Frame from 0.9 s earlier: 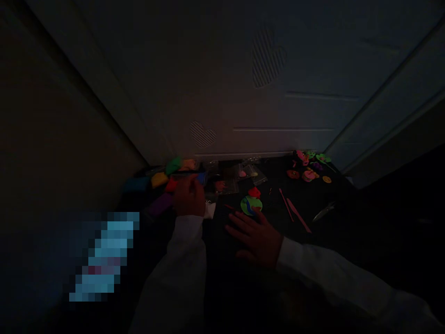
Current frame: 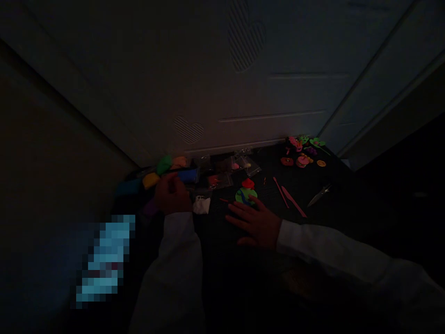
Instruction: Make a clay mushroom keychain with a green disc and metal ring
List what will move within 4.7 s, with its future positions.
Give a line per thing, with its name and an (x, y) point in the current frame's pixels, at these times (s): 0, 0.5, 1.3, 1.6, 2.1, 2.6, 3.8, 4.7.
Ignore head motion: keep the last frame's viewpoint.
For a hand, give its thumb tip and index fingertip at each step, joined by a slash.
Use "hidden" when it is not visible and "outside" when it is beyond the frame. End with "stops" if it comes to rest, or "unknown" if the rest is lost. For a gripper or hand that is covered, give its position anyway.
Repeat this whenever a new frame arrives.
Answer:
right hand: (238, 251)/(225, 223) (243, 254)/(230, 226) (241, 257)/(227, 226) (240, 267)/(224, 230) (244, 259)/(231, 222) (247, 261)/(233, 224) (242, 254)/(229, 220) (240, 252)/(228, 220)

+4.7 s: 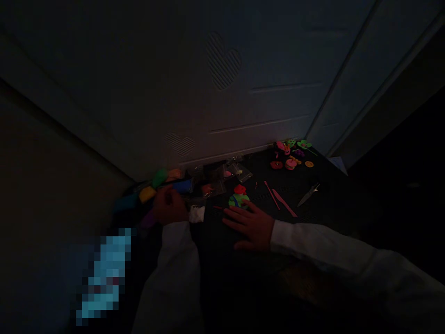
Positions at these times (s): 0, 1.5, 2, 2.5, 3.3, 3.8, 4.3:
right hand: (235, 256)/(222, 225) (240, 274)/(224, 243) (241, 280)/(224, 247) (238, 282)/(221, 249) (239, 251)/(226, 221) (272, 261)/(265, 233) (260, 249)/(256, 236)

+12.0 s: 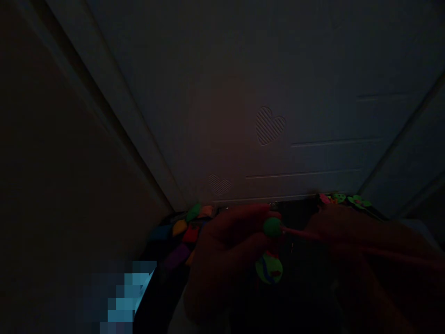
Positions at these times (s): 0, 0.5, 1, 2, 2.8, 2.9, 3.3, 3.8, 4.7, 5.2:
small green clay ball: (272, 226) (269, 221) (251, 198) (311, 224) (312, 231) stops
thin pink sculpting stick: (355, 248) (351, 241) (294, 263) (281, 241) (290, 239) stops
left hand: (271, 233)/(263, 209) (264, 223)/(257, 200) (264, 217)/(277, 216) (288, 240)/(301, 239) (278, 245)/(295, 238) (279, 245)/(295, 239) (281, 246)/(297, 242) (279, 248)/(294, 240) (280, 247)/(299, 240) (277, 246)/(293, 238)
right hand: (324, 252)/(324, 247) (320, 244)/(316, 234) (274, 253)/(259, 244) (314, 245)/(307, 210) (322, 246)/(311, 224) (320, 245)/(313, 227) (324, 240)/(316, 219) (320, 244)/(315, 226) (322, 239)/(317, 232) (323, 240)/(317, 232)

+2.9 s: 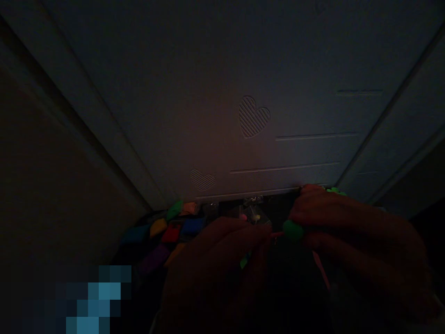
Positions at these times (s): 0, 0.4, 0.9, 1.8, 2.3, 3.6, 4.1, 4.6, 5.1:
small green clay ball: (293, 229) (292, 229) (292, 229) (291, 228) (292, 230) (283, 211) (292, 222) stops
thin pink sculpting stick: (270, 238) (270, 238) (270, 237) (270, 236) (270, 236) (269, 226) (271, 231) stops
left hand: (258, 244)/(275, 237) (261, 245)/(277, 240) (259, 247)/(274, 239) (260, 246)/(279, 238) (256, 245)/(273, 236) (272, 232)/(271, 237) (269, 237)/(273, 239) stops
right hand: (300, 242)/(293, 224) (304, 237)/(296, 215) (300, 241)/(295, 223) (302, 236)/(297, 229) (303, 237)/(297, 229) (296, 216)/(288, 196) (296, 233)/(292, 214) (297, 231)/(294, 216) (299, 231)/(295, 215)

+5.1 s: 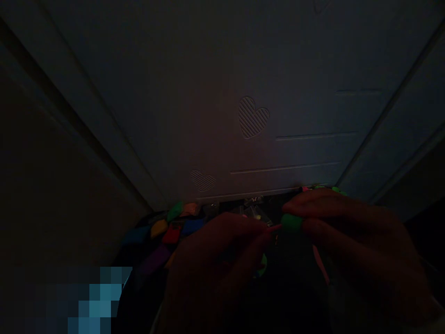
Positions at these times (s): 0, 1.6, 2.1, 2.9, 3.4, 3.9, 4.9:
small green clay ball: (291, 223) hidden hidden (380, 273) (262, 215) (267, 214) (266, 215)
thin pink sculpting stick: (271, 230) (241, 196) (270, 252) (296, 278) stops
left hand: (266, 238)/(269, 242) (244, 201)/(246, 197) (274, 260)/(276, 249) (316, 239)/(311, 235) (257, 215)/(255, 214) (262, 224)/(261, 213) (261, 226)/(259, 216)
right hand: (298, 229)/(294, 214) outside outside (387, 290)/(386, 271) (275, 231)/(277, 214) (272, 227)/(271, 202) (274, 232)/(272, 216)

